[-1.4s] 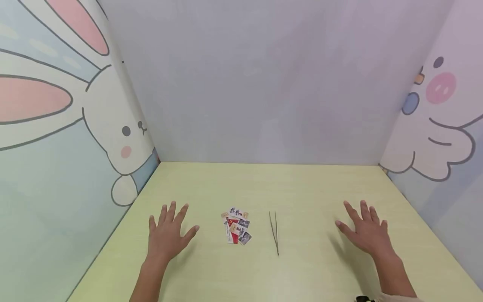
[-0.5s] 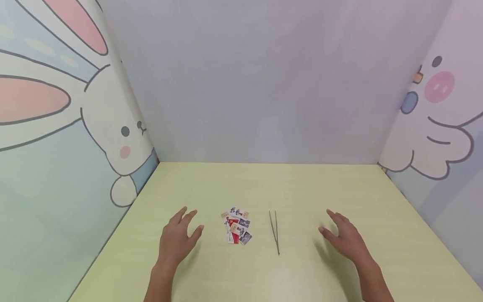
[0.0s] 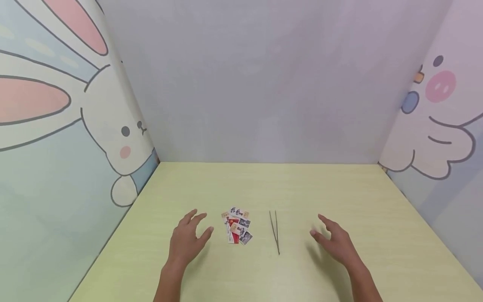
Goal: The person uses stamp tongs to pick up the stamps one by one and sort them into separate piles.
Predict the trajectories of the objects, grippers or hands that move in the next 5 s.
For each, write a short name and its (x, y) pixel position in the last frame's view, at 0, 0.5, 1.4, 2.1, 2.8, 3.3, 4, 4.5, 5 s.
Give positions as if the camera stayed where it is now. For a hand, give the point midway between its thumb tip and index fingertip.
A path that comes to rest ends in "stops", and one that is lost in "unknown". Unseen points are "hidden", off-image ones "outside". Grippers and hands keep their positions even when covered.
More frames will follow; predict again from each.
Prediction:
metal stamp tongs: (275, 232) (275, 232) (275, 232) (275, 232) (275, 231) (275, 232) (274, 228) (275, 224) (278, 221)
left hand: (207, 225) (224, 231) (241, 241) (246, 245) (244, 248) (244, 250) stops
right hand: (318, 226) (313, 228) (297, 228) (281, 230) (276, 234) (277, 242) (278, 237) (281, 232) (283, 227)

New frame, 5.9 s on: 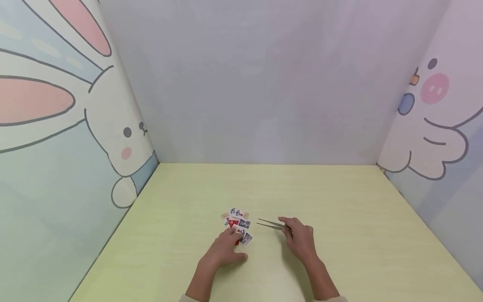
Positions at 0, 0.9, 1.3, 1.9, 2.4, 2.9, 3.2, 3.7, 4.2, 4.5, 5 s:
metal stamp tongs: (275, 226) (273, 226) (270, 233) (264, 237) (261, 236) (260, 236) (262, 234) (268, 230) (273, 224) (276, 219) (274, 211)
white and orange illustrated stamp: (241, 230) (241, 230) (241, 230) (241, 230) (241, 230) (238, 229) (239, 226) (245, 221) (251, 215) (254, 210) (254, 202)
left hand: (244, 251) (244, 251) (243, 250) (238, 249) (237, 249) (238, 249) (236, 244) (239, 241) (238, 235) (237, 232) (240, 230)
right hand: (282, 227) (278, 232) (275, 237) (268, 242) (263, 242) (262, 241) (264, 240) (271, 235) (277, 229) (279, 224) (277, 215)

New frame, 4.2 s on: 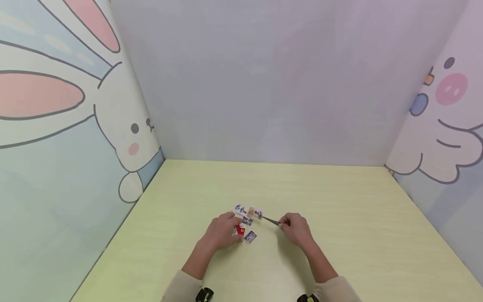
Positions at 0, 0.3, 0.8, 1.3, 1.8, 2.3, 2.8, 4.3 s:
metal stamp tongs: (277, 223) (280, 219) (279, 210) (275, 202) (270, 197) (264, 195) (260, 194) (259, 196)
white and orange illustrated stamp: (255, 214) (259, 208) (258, 201) (256, 192) (252, 188) (247, 185) (242, 186) (240, 186)
right hand: (281, 229) (284, 223) (282, 215) (278, 207) (273, 201) (266, 199) (262, 198) (262, 201)

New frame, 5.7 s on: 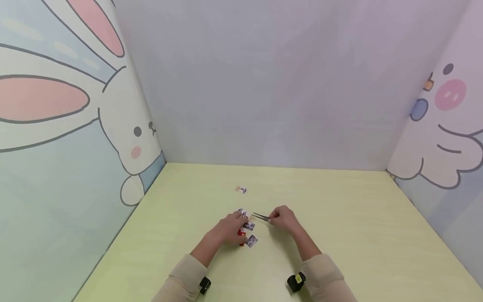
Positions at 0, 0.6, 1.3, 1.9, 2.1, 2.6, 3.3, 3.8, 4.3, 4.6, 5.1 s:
metal stamp tongs: (267, 219) (271, 224) (269, 224) (269, 223) (270, 222) (274, 222) (275, 213) (271, 208) (264, 203) (263, 200) (261, 198)
white and orange illustrated stamp: (248, 216) (248, 216) (249, 217) (249, 214) (251, 214) (255, 212) (257, 204) (253, 199) (247, 194) (246, 191) (245, 189)
left hand: (248, 234) (248, 234) (248, 234) (248, 234) (248, 234) (249, 235) (245, 234) (242, 240) (241, 250) (239, 254) (240, 258)
right hand: (271, 224) (275, 229) (270, 229) (273, 227) (274, 228) (278, 227) (279, 218) (275, 213) (267, 206) (266, 203) (264, 201)

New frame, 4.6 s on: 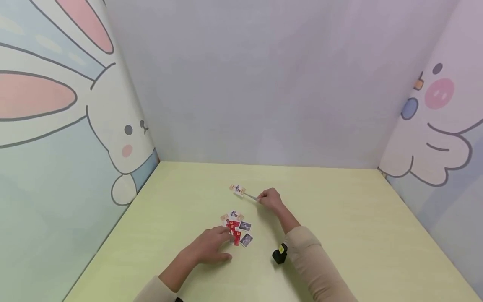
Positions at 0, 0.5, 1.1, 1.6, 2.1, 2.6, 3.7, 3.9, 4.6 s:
metal stamp tongs: (256, 199) (255, 197) (253, 198) (255, 201) (257, 208) (259, 215) (256, 231) (256, 233) (253, 234)
right hand: (259, 202) (257, 200) (256, 201) (258, 205) (260, 212) (261, 219) (261, 236) (260, 238) (255, 240)

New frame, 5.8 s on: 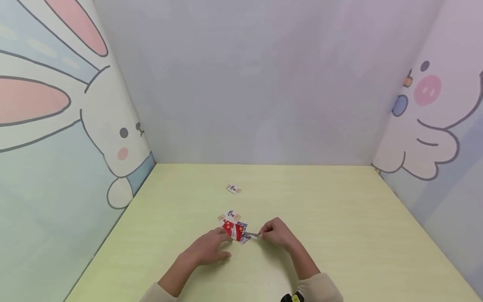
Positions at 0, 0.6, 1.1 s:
metal stamp tongs: (257, 235) (263, 229) (269, 223)
red and white stamp: (238, 232) (243, 223) (251, 216)
right hand: (262, 241) (267, 233) (272, 227)

